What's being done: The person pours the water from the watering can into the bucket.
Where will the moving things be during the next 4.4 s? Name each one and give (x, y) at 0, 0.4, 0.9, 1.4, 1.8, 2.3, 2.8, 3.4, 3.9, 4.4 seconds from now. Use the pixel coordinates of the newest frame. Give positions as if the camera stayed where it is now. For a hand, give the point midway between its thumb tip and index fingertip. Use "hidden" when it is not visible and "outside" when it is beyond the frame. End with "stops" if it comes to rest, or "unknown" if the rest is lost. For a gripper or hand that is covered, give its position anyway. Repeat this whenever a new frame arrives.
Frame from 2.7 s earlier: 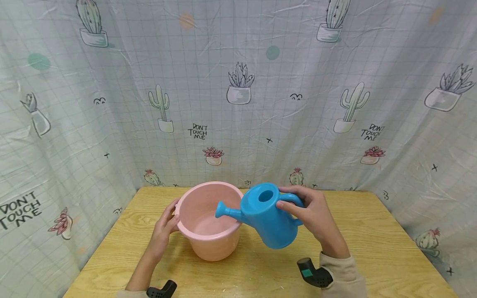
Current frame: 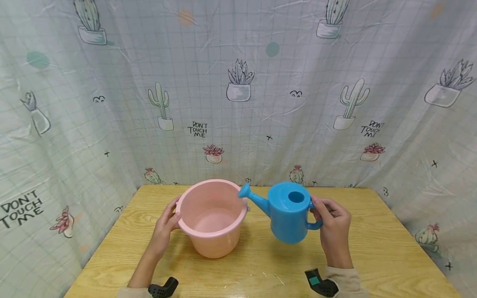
right hand: (312, 200) (315, 200) (315, 201) (316, 201) (315, 200) (314, 201) (314, 202) (314, 203) (310, 200) (302, 202)

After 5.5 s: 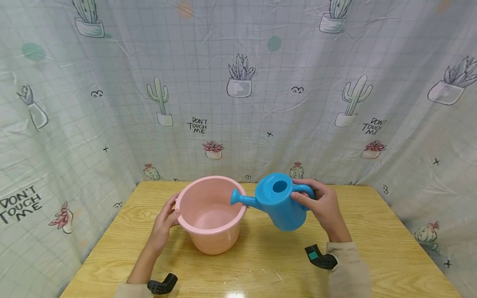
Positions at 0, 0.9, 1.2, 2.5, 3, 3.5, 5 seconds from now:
blue plastic watering can: (282, 202) (277, 197) (274, 193) (256, 188) (253, 188) (250, 188) (248, 186)
right hand: (292, 188) (280, 180) (273, 177) (240, 172) (238, 172) (236, 172) (232, 171)

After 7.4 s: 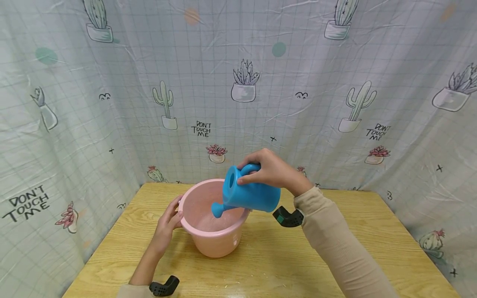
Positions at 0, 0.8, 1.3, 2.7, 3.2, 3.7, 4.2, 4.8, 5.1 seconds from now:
blue plastic watering can: (252, 191) (252, 191) (252, 191) (252, 191) (254, 191) (256, 193) (257, 195) (278, 202) (292, 207)
right hand: (235, 177) (236, 178) (236, 178) (236, 178) (241, 175) (249, 177) (263, 181) (295, 193) (310, 204)

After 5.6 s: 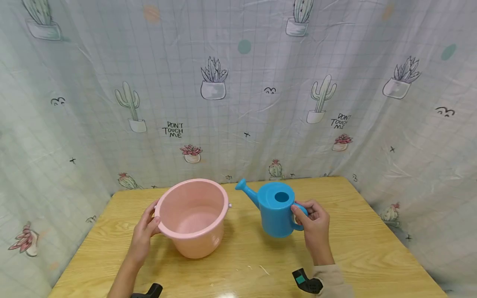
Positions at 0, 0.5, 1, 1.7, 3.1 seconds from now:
blue plastic watering can: (277, 209) (276, 215) (272, 217) (270, 219) (261, 218)
right hand: (294, 206) (294, 214) (289, 214) (285, 216) (273, 221)

